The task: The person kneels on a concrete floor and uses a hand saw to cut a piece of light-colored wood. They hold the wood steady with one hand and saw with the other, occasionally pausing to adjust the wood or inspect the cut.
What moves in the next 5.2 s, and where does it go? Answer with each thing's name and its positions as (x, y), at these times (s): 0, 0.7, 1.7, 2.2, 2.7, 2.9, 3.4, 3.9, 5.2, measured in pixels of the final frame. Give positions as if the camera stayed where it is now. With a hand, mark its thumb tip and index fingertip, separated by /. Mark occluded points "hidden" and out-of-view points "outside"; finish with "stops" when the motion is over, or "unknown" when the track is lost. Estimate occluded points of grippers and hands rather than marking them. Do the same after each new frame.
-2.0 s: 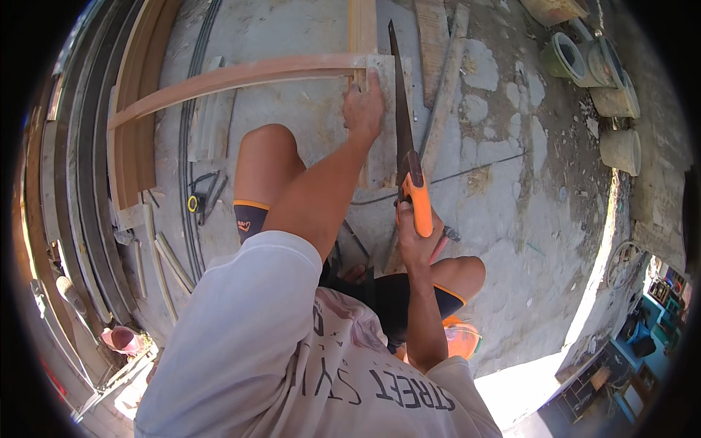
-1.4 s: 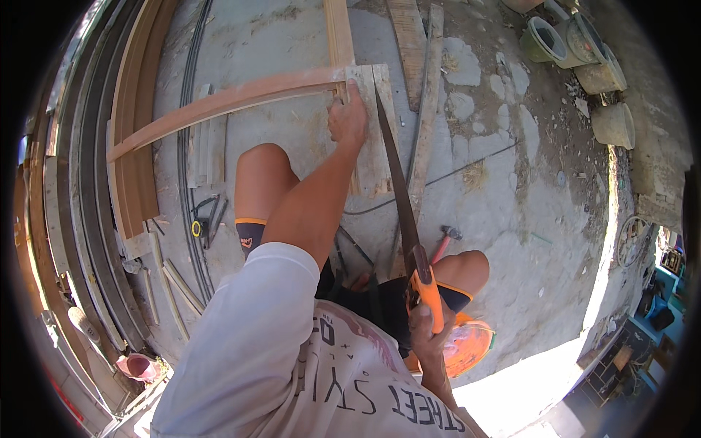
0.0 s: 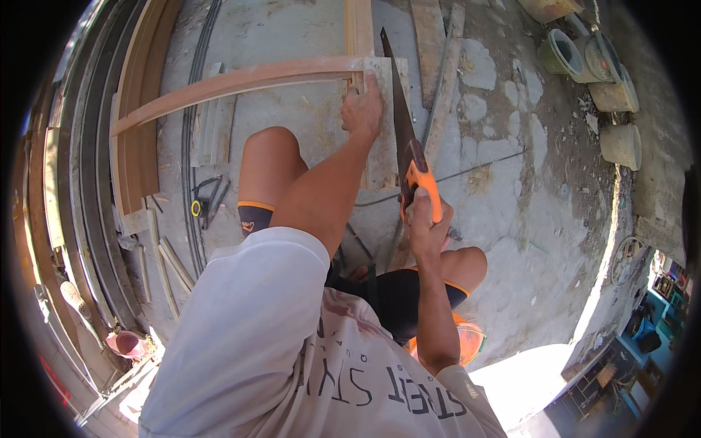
hand saw with orange handle: (406, 140) (403, 152) (406, 139) (406, 174) (404, 185) (402, 195) (402, 163) (412, 234) (411, 204)
right hand: (420, 191)/(408, 208) (410, 214)/(404, 224) (415, 190)/(408, 207) (413, 242)/(405, 245) (408, 258)/(401, 259) (407, 272)/(398, 275) (410, 228)/(401, 227) (419, 306)/(414, 301) (421, 275)/(415, 263)

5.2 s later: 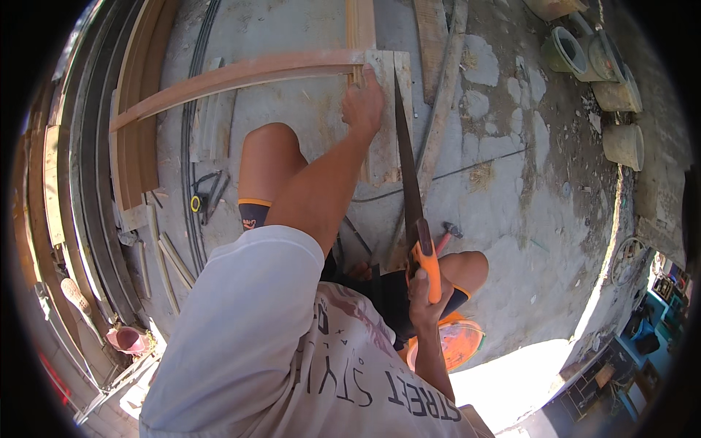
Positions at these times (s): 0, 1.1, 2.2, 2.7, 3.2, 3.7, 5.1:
hand saw with orange handle: (412, 199) (410, 207) (402, 131) (401, 130) (402, 127) (394, 132) (405, 254)
left hand: (367, 66)/(358, 88) (367, 64)/(356, 85) (291, 49)/(304, 53) (290, 57)/(300, 59) (290, 55)/(301, 57) (292, 57)/(305, 60) (357, 80)/(343, 87)
right hand: (421, 271)/(415, 259) (416, 289)/(409, 283) (418, 174)/(407, 191) (411, 185)/(400, 198) (416, 181)/(405, 195) (409, 184)/(398, 198) (410, 330)/(409, 316)

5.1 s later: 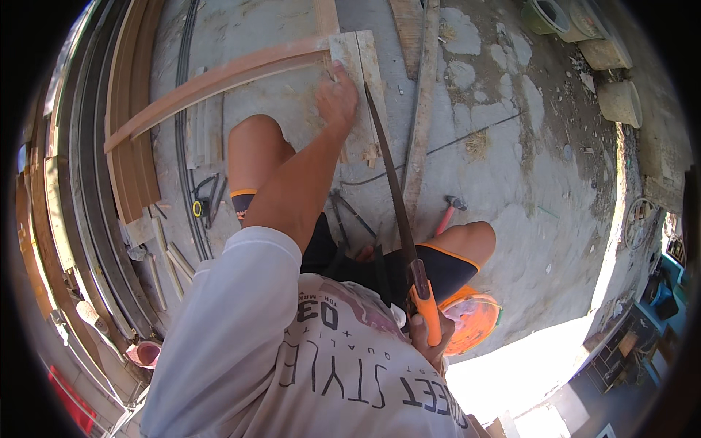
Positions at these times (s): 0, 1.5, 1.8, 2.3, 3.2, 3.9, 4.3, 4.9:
hand saw with orange handle: (403, 228) (393, 192) (391, 174) (397, 204) (395, 199) (395, 212) (381, 139) (405, 209)
right hand: (416, 307)/(414, 293) (401, 255)/(399, 256) (403, 229)/(399, 235) (409, 274)/(405, 267) (408, 272)/(402, 276) (408, 283)/(404, 269) (385, 204)/(389, 199) (414, 272)/(421, 267)

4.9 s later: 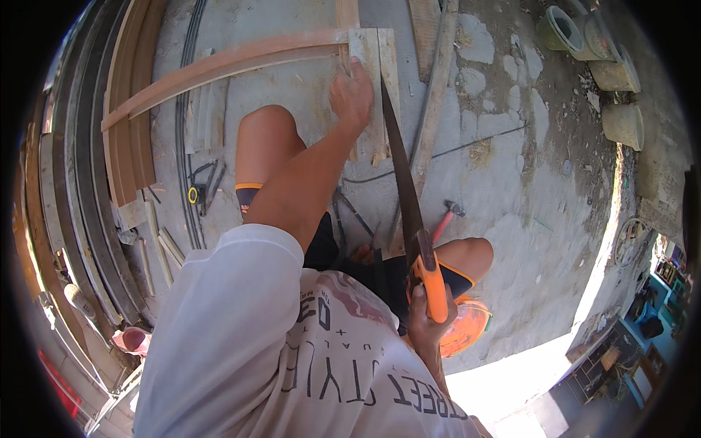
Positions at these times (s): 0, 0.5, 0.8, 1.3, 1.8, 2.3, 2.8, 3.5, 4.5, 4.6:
hand saw with orange handle: (410, 210) (413, 232) (391, 114) (395, 130) (399, 173) (397, 192) (394, 192) (406, 230) (399, 185) (406, 238)
right hand: (415, 274)/(422, 269) (417, 310)/(423, 303) (397, 172)/(400, 174) (402, 194)/(404, 193) (401, 240)/(403, 234) (400, 253)/(403, 243) (399, 254)/(400, 246) (419, 309)/(413, 300) (405, 243)/(403, 253) (415, 313)/(410, 310)

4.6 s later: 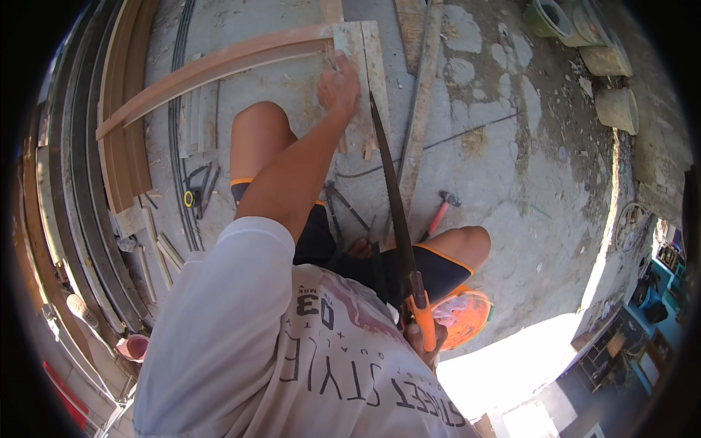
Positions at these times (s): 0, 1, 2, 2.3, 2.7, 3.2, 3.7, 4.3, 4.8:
hand saw with orange handle: (400, 230) (389, 193) (383, 129) (399, 225) (397, 217) (393, 191) (387, 156) (388, 172) (384, 158)
right hand: (412, 306)/(407, 303) (396, 271)/(394, 274) (392, 189)/(389, 207) (409, 302)/(406, 302) (403, 292)/(402, 292) (399, 258)/(396, 260) (394, 212)/(391, 227) (397, 243)/(392, 251) (389, 228)/(387, 238)

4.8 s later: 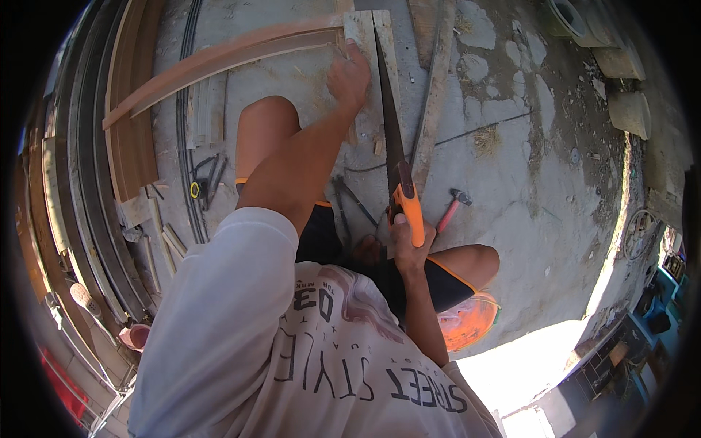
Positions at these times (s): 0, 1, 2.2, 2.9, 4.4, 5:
hand saw with orange handle: (395, 153) (412, 188) (399, 162) (398, 250) (389, 153) (390, 154)
left hand: (355, 44)/(341, 55) (355, 45)/(344, 60) (353, 39)/(343, 54) (342, 39)/(337, 61) stops
right hand: (398, 226)/(395, 236) (415, 253)/(415, 266) (401, 223)/(399, 233) (390, 288)/(396, 289) (378, 210)/(382, 215) (378, 212)/(382, 215)

